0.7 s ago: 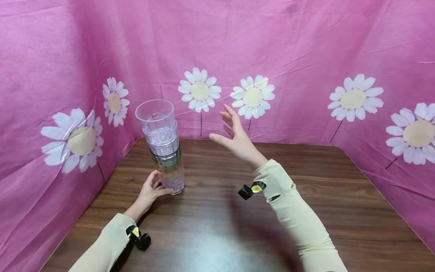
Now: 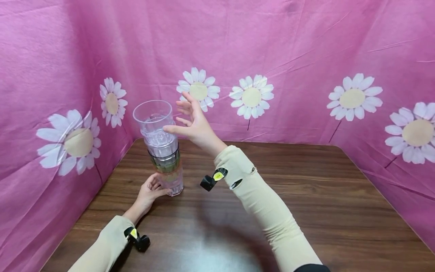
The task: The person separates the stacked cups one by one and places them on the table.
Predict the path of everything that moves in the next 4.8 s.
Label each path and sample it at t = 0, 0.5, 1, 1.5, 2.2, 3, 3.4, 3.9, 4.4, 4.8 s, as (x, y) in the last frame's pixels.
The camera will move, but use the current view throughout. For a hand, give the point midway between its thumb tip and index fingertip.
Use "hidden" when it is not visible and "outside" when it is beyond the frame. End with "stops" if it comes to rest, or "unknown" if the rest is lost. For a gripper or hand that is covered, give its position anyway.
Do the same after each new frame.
clear plastic cup: (156, 122) (156, 122) (155, 123) (155, 122) (154, 112) (172, 98) (193, 102) (207, 118) (213, 137) (220, 146)
right hand: (177, 108) (163, 113) (162, 115) (162, 116) (164, 106) (182, 90) (202, 94) (215, 113) (222, 132) (229, 141)

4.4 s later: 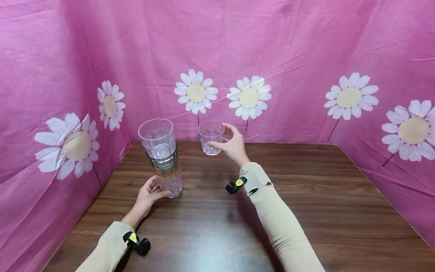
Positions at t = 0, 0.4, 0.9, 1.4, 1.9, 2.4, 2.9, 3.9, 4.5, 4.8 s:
clear plastic cup: (211, 138) (219, 146) (230, 150) (244, 151) (257, 152) (270, 154) (284, 156) (306, 157) (313, 162) (314, 161)
right hand: (220, 133) (227, 142) (237, 147) (253, 148) (266, 149) (280, 151) (294, 154) (318, 156) (325, 160) (326, 160)

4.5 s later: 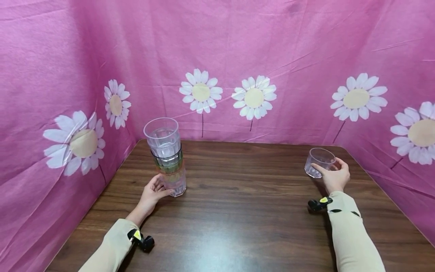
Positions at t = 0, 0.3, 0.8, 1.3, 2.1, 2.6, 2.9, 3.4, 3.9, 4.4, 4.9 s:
right hand: (331, 161) (332, 161) (332, 162) (335, 161) (326, 144) (304, 142) (291, 145) (273, 150) (255, 153) (235, 156) (217, 157)

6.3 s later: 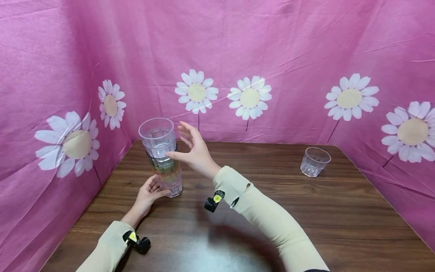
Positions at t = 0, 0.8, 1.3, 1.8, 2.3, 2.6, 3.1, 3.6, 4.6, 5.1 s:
clear plastic cup: (158, 138) (158, 138) (158, 137) (159, 137) (158, 136) (158, 132) (160, 124) (169, 116) (197, 122) (204, 131)
right hand: (176, 137) (164, 126) (162, 130) (161, 131) (161, 129) (162, 125) (166, 116) (177, 107) (206, 112) (212, 122)

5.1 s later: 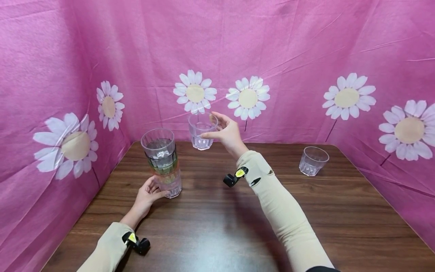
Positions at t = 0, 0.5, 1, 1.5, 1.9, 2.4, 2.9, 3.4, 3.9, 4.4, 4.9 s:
clear plastic cup: (203, 131) (210, 141) (215, 151) (222, 155) (230, 158) (239, 158) (249, 158) (259, 157) (270, 157) (277, 158) (279, 158)
right hand: (211, 122) (217, 135) (222, 145) (229, 150) (237, 153) (247, 154) (258, 153) (268, 153) (280, 153) (288, 155) (290, 155)

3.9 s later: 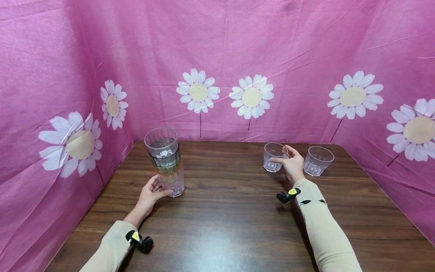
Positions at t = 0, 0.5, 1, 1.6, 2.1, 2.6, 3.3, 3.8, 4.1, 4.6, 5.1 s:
clear plastic cup: (274, 157) (281, 158) stops
right hand: (284, 153) (292, 154) (294, 155) (294, 155) (293, 146) (274, 138) (243, 139) (212, 145) (196, 148) (179, 142) (171, 138)

